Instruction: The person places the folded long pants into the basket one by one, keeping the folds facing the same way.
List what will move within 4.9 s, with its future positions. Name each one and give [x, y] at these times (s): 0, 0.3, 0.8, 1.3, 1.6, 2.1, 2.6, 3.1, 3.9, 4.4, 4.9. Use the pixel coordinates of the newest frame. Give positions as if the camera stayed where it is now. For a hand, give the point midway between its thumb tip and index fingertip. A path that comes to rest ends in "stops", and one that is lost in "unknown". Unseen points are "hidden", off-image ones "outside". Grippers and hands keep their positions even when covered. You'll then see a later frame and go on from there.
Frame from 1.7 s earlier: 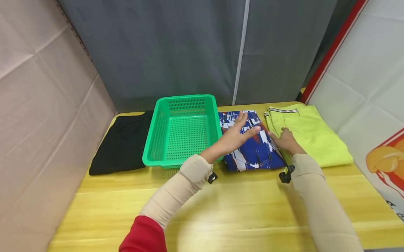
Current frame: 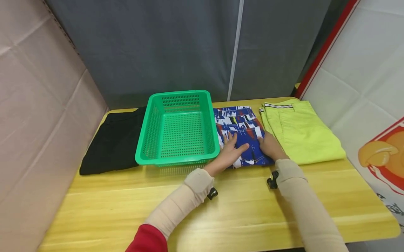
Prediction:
blue, white and red patterned folded pants: [242, 135] [242, 135] [242, 135] [242, 135] [242, 135] [242, 135] [242, 135] [242, 135] [245, 138] [253, 142] [263, 139]
left hand: [242, 138] [236, 141] [234, 142] [228, 141] [224, 142] [224, 146] [226, 150] [228, 147] [238, 150] [248, 156] [257, 157]
right hand: [261, 133] [262, 134] [264, 135] [267, 132] [268, 131] [271, 130] [272, 134] [263, 138] [267, 137] [276, 140] [290, 137]

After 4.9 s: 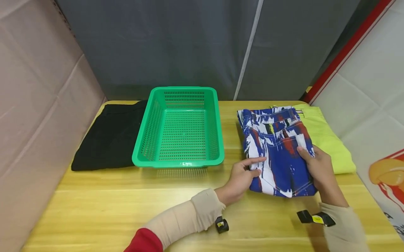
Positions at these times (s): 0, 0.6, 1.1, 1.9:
blue, white and red patterned folded pants: [278, 150] [285, 140] [283, 142] hidden
left hand: [266, 166] [270, 158] [268, 156] unknown
right hand: [303, 146] [314, 138] [313, 135] unknown

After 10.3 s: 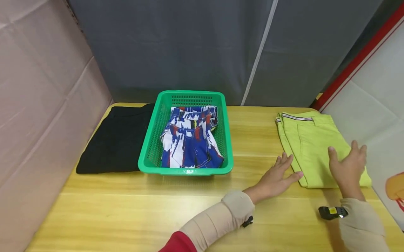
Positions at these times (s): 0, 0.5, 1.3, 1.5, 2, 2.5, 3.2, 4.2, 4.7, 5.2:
lime green folded pants: [321, 149] [321, 149] [321, 149] [321, 149] [320, 149] [318, 149] [314, 153] [309, 156] [311, 158] [324, 155]
left hand: [299, 163] [301, 171] [299, 170] [303, 172] [308, 178] [304, 179] [294, 172] [292, 172] [293, 172] [298, 168]
right hand: [347, 146] [355, 157] [360, 167] [360, 168] [357, 169] [356, 172] [346, 178] [339, 177] [338, 178] [352, 176]

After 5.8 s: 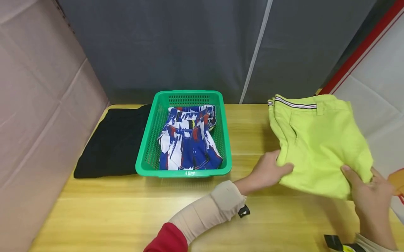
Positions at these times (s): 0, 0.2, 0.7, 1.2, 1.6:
lime green folded pants: [321, 146] [317, 143] [299, 136] [276, 129] hidden
left hand: [295, 166] [291, 165] [276, 162] [259, 156] unknown
right hand: [350, 168] [345, 166] [325, 159] [304, 151] unknown

